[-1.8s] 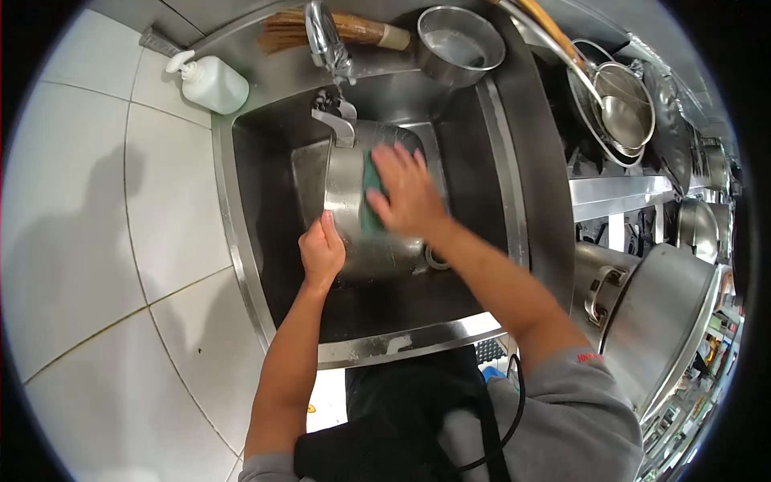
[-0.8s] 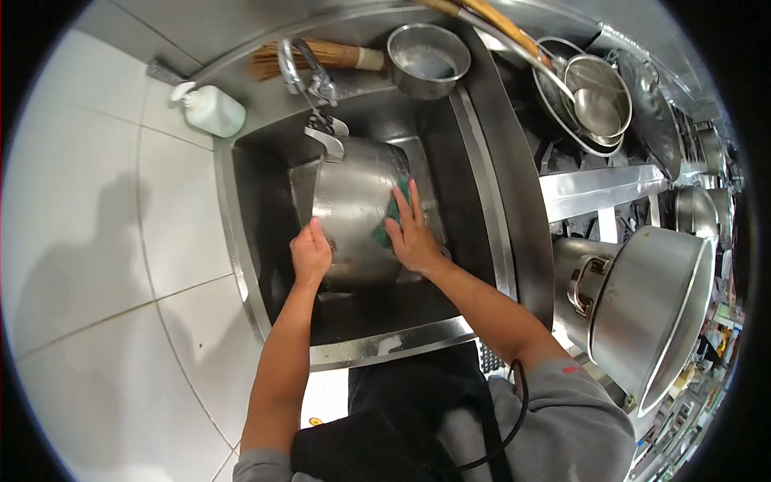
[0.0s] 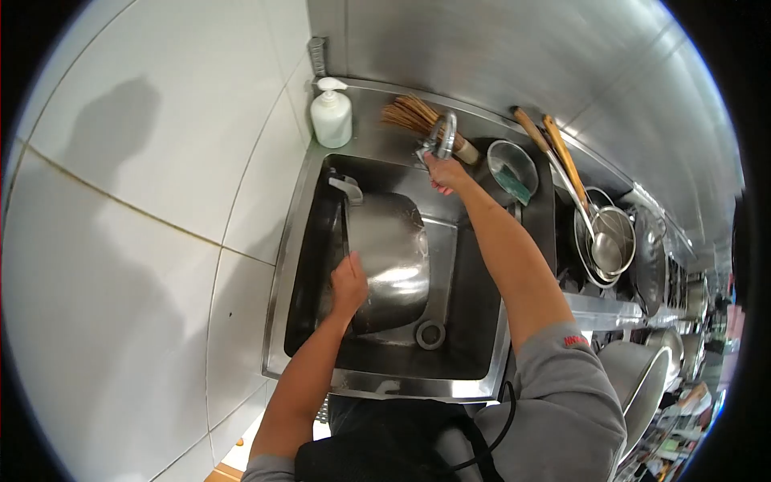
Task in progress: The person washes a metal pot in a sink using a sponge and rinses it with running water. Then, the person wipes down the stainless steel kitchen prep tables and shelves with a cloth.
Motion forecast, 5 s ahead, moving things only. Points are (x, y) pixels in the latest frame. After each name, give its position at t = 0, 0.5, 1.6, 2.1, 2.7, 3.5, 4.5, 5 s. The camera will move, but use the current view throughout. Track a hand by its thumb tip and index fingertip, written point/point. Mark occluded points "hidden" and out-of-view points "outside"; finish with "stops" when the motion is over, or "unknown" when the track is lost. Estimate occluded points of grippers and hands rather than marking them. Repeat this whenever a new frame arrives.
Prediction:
large steel pot with two handles: (385, 261) (394, 250) (401, 258) (396, 258) (410, 267) (426, 264) stops
left hand: (354, 251)/(358, 262) (367, 230)/(368, 246) (357, 224)/(373, 227) (357, 216)/(359, 220) (410, 241)/(409, 217) (422, 222)/(414, 199) (447, 253)/(460, 223) (382, 269)/(406, 209)
right hand: (424, 149)/(435, 169) (402, 134)/(412, 158) (427, 191)/(420, 194) (428, 196)/(422, 200) (425, 198)/(421, 205) (421, 188)/(415, 195) (436, 315)/(455, 286) (433, 324)/(466, 289)

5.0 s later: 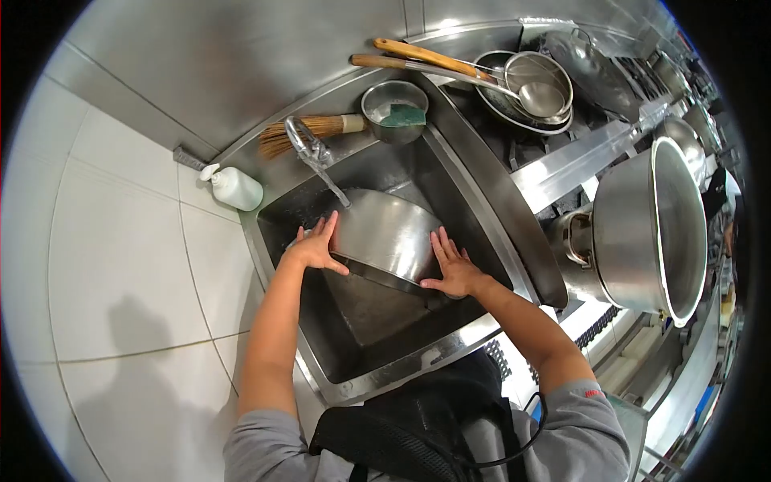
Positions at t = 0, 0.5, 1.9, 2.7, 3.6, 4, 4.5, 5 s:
large steel pot with two handles: (383, 239) (376, 238) (360, 258) (364, 264) (420, 208) (418, 211) (351, 270) (343, 259)
left hand: (346, 270)/(333, 209) (328, 277)/(317, 261) (345, 312)/(352, 323) (289, 288)/(300, 294) (325, 245)/(336, 256) (310, 258)/(328, 266) (217, 352)/(237, 347) (328, 318)/(318, 310)
right hand: (423, 281)/(432, 231) (440, 254)/(427, 212) (338, 210)/(326, 207) (412, 199)/(417, 202) (501, 40)/(509, 49) (495, 33)/(500, 48) (406, 127)/(407, 133) (394, 188)/(403, 188)

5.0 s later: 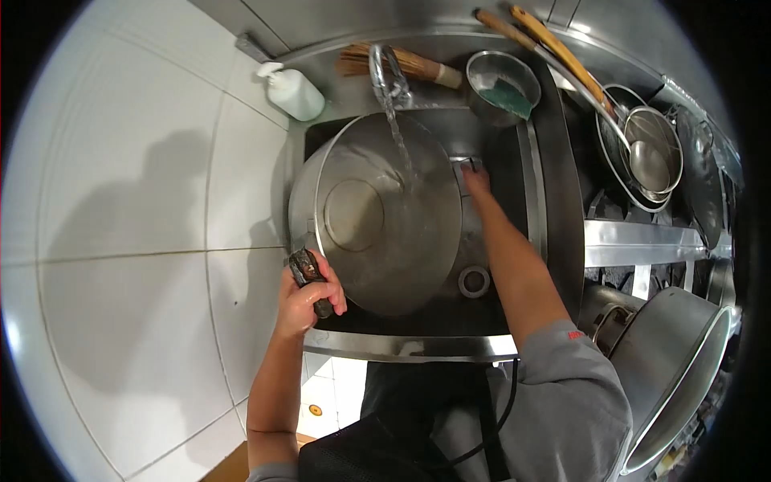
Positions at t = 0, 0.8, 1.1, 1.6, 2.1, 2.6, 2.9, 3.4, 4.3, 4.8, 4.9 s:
large steel pot with two handles: (377, 214) (391, 208) (393, 215) (395, 221) (405, 219) (406, 224) (400, 231) (406, 221) (407, 219) (399, 240) (387, 239)
left hand: (331, 285)/(324, 271) (336, 255)/(335, 264) (333, 265)/(332, 272) (330, 264)/(333, 276) (332, 254)/(340, 268) (318, 263)/(352, 278) (337, 276)/(361, 292) (326, 257)/(347, 276) (326, 250)/(343, 268) (372, 259)/(367, 274) (370, 268)/(363, 284)
right hand: (463, 161)/(471, 166) (433, 194)/(432, 169) (433, 223)/(436, 206) (412, 291)/(411, 278) (350, 265)/(344, 278) (337, 234)/(344, 231) (399, 144)/(395, 155) (385, 310)/(375, 292) (395, 293)/(403, 283) (473, 232)/(490, 228) (474, 236)/(484, 240)

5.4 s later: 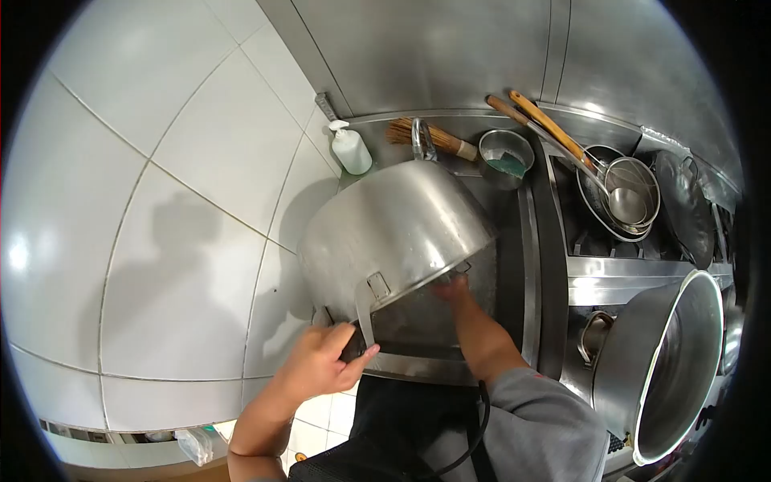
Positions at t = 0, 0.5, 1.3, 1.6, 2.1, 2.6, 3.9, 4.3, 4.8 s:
large steel pot with two handles: (395, 239) (409, 256) (424, 274) (435, 276) (434, 277) (436, 284) stops
left hand: (373, 343)/(349, 343) (344, 388)/(331, 380) (364, 214)/(358, 218) (381, 218)/(379, 211) (380, 225)/(375, 213) (338, 327)/(337, 315) (368, 418)/(362, 422) (415, 437)/(412, 440) (445, 432)/(442, 431)
right hand: (453, 266)/(439, 261) (464, 258)/(448, 252) (499, 304)/(498, 309) (492, 313)/(491, 318) (487, 310)/(494, 311) (464, 344)/(468, 341) outside outside outside

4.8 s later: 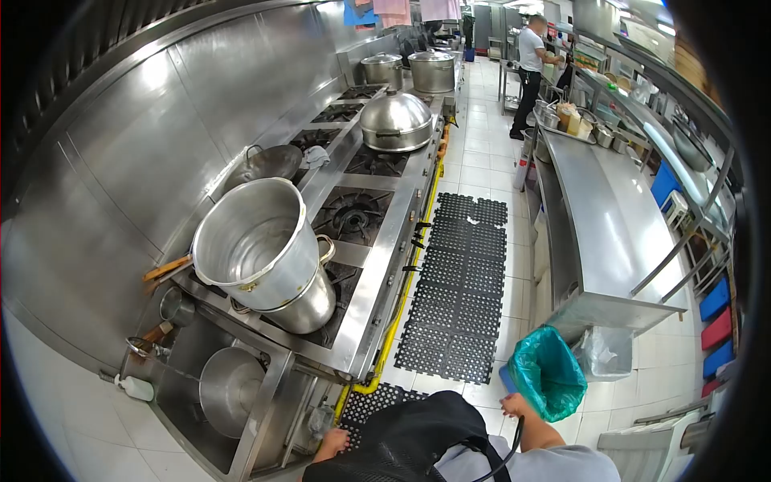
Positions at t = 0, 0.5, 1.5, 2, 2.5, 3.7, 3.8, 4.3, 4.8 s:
left hand: (345, 429)/(346, 431) (363, 397)/(357, 405) (416, 289)/(410, 296) (427, 235)/(427, 238) (460, 202)/(459, 204) (518, 296)/(512, 290) (513, 299)/(510, 295) (537, 388)/(536, 387) (463, 445)/(467, 444)
right hand: (500, 399)/(501, 402) (501, 415)/(501, 419) (537, 279)/(537, 281) (525, 235)/(527, 238) (538, 305)/(535, 310) (413, 398)/(408, 395) (419, 392)/(414, 393) (399, 355)/(398, 353) (318, 416)/(317, 420)

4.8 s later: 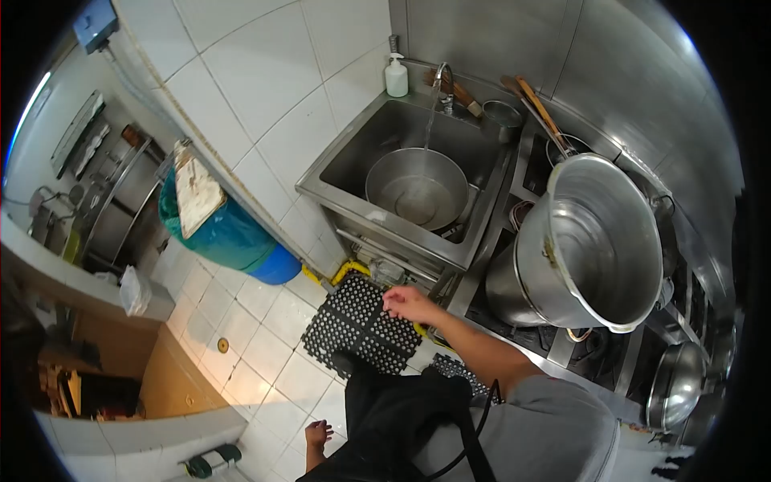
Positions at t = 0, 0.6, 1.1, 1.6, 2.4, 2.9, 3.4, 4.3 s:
pale grey-white sponge cloth: hidden hidden hidden hidden hidden (495, 120) (500, 105) outside
left hand: (325, 417)/(325, 419) (263, 291)/(265, 294) (285, 301)/(281, 300) (285, 259)/(284, 263) (282, 284)/(283, 290) (287, 273)/(286, 278) (293, 282)/(293, 287) (354, 288)/(350, 286)
right hand: (386, 300)/(383, 297) (475, 131)/(474, 135) (506, 101)/(508, 105) (506, 116)/(506, 115) (491, 113)/(497, 112) (495, 122)/(499, 117) (498, 102)/(501, 104) outside

